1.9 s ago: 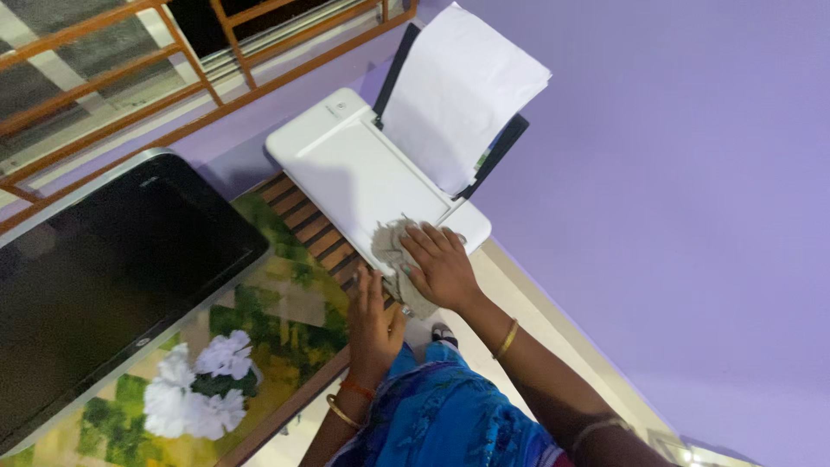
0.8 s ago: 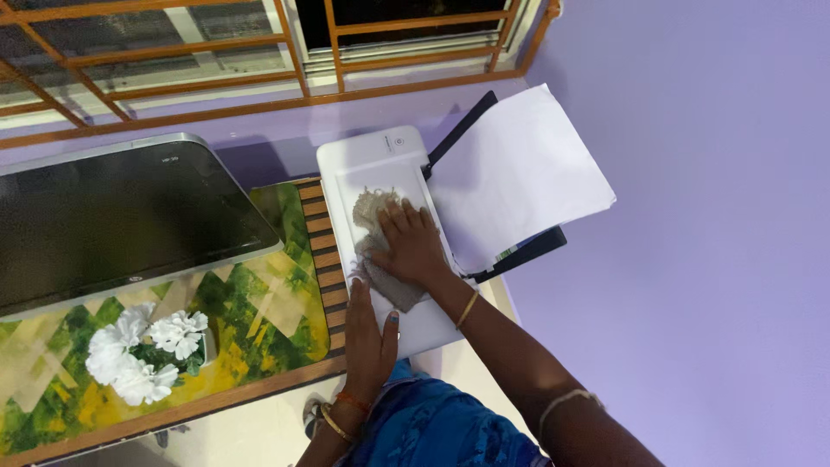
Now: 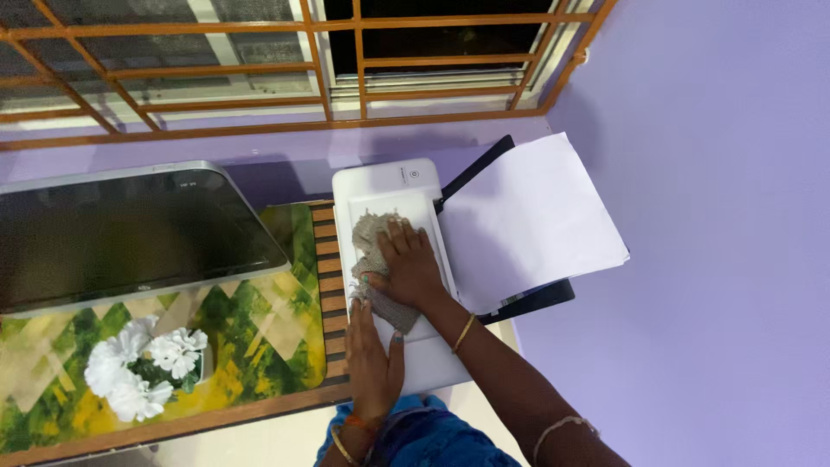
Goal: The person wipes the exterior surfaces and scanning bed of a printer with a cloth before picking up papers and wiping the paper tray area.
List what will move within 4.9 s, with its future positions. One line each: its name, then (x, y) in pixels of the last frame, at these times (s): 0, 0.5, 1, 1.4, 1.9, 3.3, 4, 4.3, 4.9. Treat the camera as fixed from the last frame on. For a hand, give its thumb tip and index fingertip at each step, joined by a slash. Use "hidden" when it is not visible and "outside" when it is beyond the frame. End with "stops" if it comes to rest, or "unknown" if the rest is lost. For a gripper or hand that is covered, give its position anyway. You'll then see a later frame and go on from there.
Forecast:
grey cleaning cloth: (381, 266) (400, 305) (366, 292) (391, 285) (384, 311) (358, 214) (351, 216) (355, 275) (357, 252)
left hand: (396, 332)/(364, 301) (395, 342)/(367, 303) (393, 346)/(364, 309) (394, 348)/(367, 307) (395, 350)/(364, 310) (387, 328)/(360, 299) stops
right hand: (368, 276)/(380, 231) (399, 309)/(397, 272) (370, 312)/(367, 277) (387, 286)/(393, 247) (388, 328)/(380, 294) (351, 208)/(351, 181) (342, 209)/(339, 180) (348, 278)/(339, 246) (348, 250)/(346, 217)

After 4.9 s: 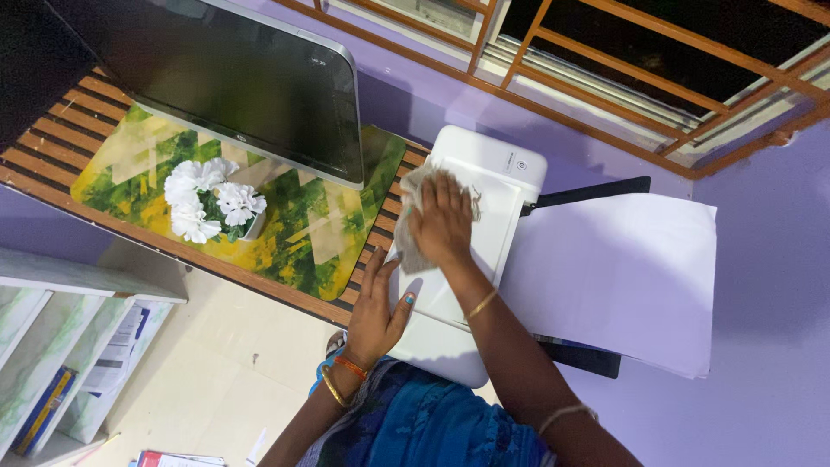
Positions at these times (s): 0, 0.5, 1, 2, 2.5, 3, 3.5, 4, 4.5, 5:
grey cleaning cloth: (421, 215) (427, 248) (410, 253) (414, 308) (409, 300) (431, 291) (411, 319) (410, 282) (427, 248) (416, 293)
left hand: (412, 293)/(393, 257) (404, 294)/(387, 259) (404, 303)/(392, 267) (397, 312)/(396, 273) (402, 312)/(396, 271) (405, 317)/(402, 277) (402, 318)/(399, 279) (400, 313)/(397, 277) stops
right hand: (415, 209)/(430, 178) (425, 246)/(444, 213) (401, 266)/(408, 229) (411, 308)/(424, 273) (396, 303)/(410, 272) (427, 288)/(451, 259) (415, 321)/(426, 289) (404, 292)/(420, 259) (421, 239)/(446, 213) (410, 294)/(422, 258)

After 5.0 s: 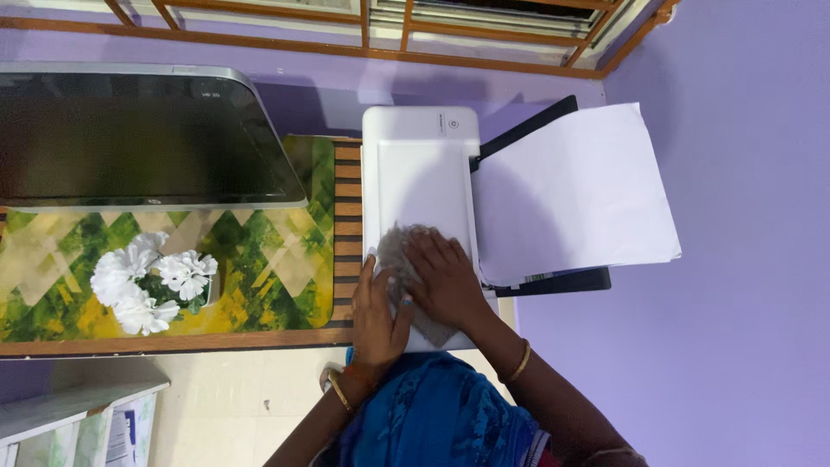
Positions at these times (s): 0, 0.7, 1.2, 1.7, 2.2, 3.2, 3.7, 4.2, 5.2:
grey cleaning cloth: (412, 279) (405, 268) (398, 221) (406, 260) (403, 272) (410, 231) (399, 221) (408, 192) (399, 188)
left hand: (405, 300)/(385, 267) (409, 291)/(386, 264) (407, 294)/(384, 267) (408, 292)/(386, 267) (406, 291)/(384, 265) (413, 292)/(394, 259) (416, 287)/(401, 243) (413, 283)/(403, 245) (424, 295)/(405, 244)
right hand: (407, 282)/(405, 244) (401, 280)/(395, 239) (386, 220)/(393, 185) (403, 264)/(401, 228) (399, 283)/(394, 245) (403, 230)/(410, 194) (403, 247)/(404, 209) (403, 194)/(422, 159) (390, 200)/(403, 167)

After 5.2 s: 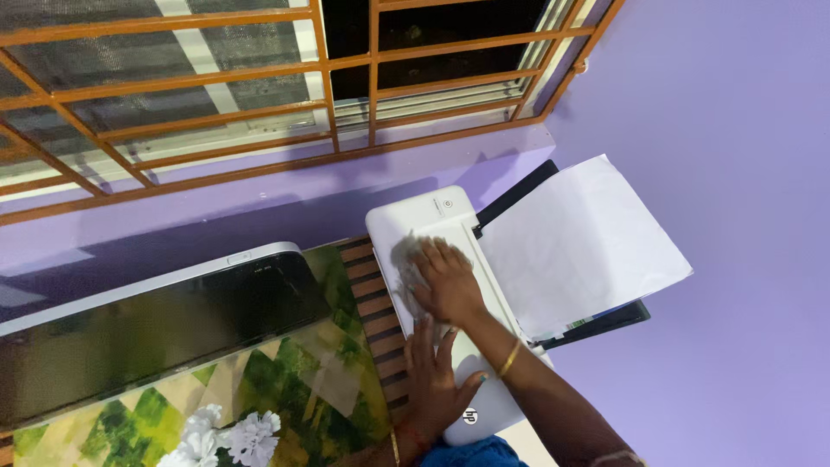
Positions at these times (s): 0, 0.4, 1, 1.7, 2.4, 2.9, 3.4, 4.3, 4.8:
grey cleaning cloth: (418, 272) (439, 280) (400, 291) (393, 247) (400, 232) (426, 245) (421, 272) stops
left hand: (484, 373)/(448, 328) (483, 371)/(452, 328) (479, 371)/(452, 327) (472, 365)/(444, 326) (471, 364)/(445, 328) (469, 367)/(450, 330) stops
right hand: (413, 286)/(415, 252) (437, 291)/(444, 256) (405, 308)/(389, 275) (387, 238)/(395, 210) (392, 221)/(403, 195) (423, 236)/(438, 204) (420, 273)/(423, 237) (420, 283)/(436, 247) (427, 271)/(441, 240)

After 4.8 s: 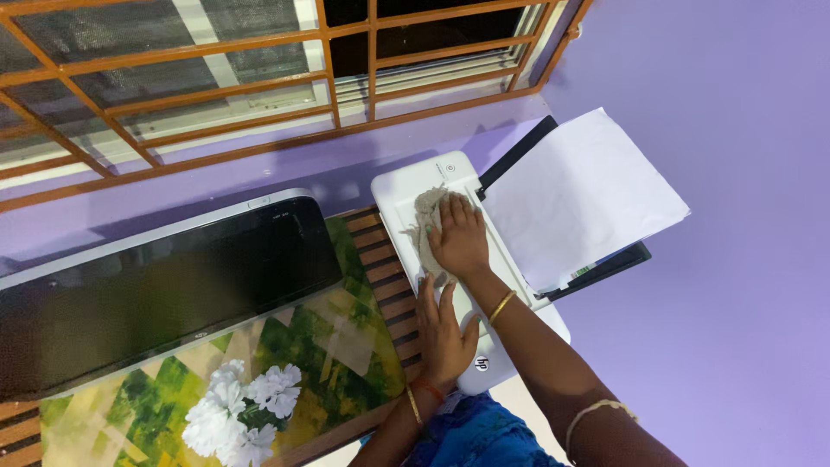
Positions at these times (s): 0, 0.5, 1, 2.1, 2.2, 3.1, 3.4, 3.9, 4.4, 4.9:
grey cleaning cloth: (431, 231) (453, 240) (504, 320) (552, 364) (564, 346) (445, 320) (428, 303) (426, 384) (431, 352) (446, 377)
stack of white papers: (581, 200) (581, 200) (581, 200) (581, 200) (581, 200) (581, 200) (581, 200) (581, 200) (581, 200) (598, 179)
left hand: (474, 317)/(449, 281) (481, 316)/(444, 283) (461, 315)/(434, 286) (487, 379)/(440, 362) (490, 373)/(445, 357) (456, 375)/(423, 345) (432, 370)/(399, 342) (395, 347)/(376, 326) (410, 340)/(387, 321) (428, 330)/(405, 316)
right hand: (431, 230)/(443, 199) (444, 239)/(451, 211) (483, 326)/(478, 292) (512, 375)/(498, 341) (523, 355)/(515, 322) (417, 315)/(413, 268) (407, 291)/(406, 252) (432, 391)/(411, 375) (595, 255)/(627, 232) (643, 202)/(647, 190)

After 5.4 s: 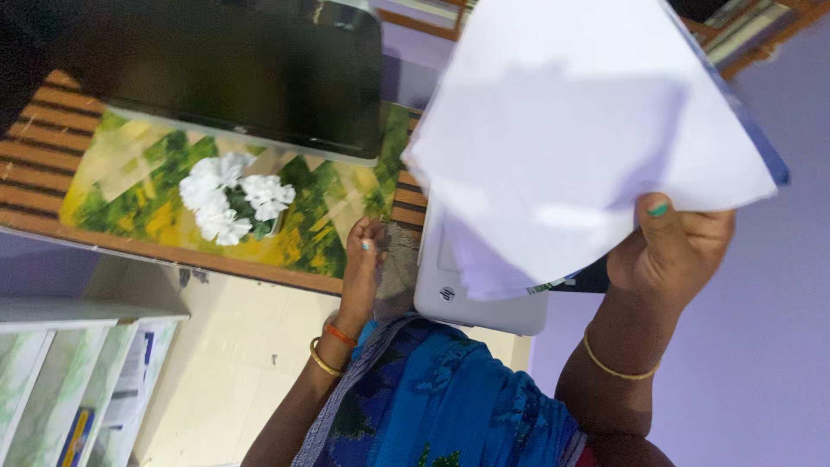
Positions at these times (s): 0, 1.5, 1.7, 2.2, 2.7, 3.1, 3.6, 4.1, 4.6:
grey cleaning cloth: (399, 266) (399, 266) (399, 266) (399, 266) (379, 247) (370, 249) (539, 240) (713, 292) (625, 188)
stack of white papers: (584, 136) (356, 242) (334, 250) (315, 273) (270, 318) (289, 316) (302, 264) (324, 248) (324, 248)
left hand: (367, 243)/(367, 219) (320, 298)/(317, 277) (304, 298)/(297, 282) (277, 325)/(271, 313) (240, 363)/(238, 350) (257, 359)/(255, 346) (277, 319)/(281, 308) (274, 319)/(251, 321) (497, 290)/(508, 270)
right hand: (653, 197)/(673, 158) (426, 206)/(425, 195) (406, 235)/(407, 219) (396, 258)/(390, 249) (381, 286)/(373, 280) (376, 270)/(366, 257) (571, 265)/(589, 207) (766, 300)/(784, 263) (588, 218)/(576, 200)

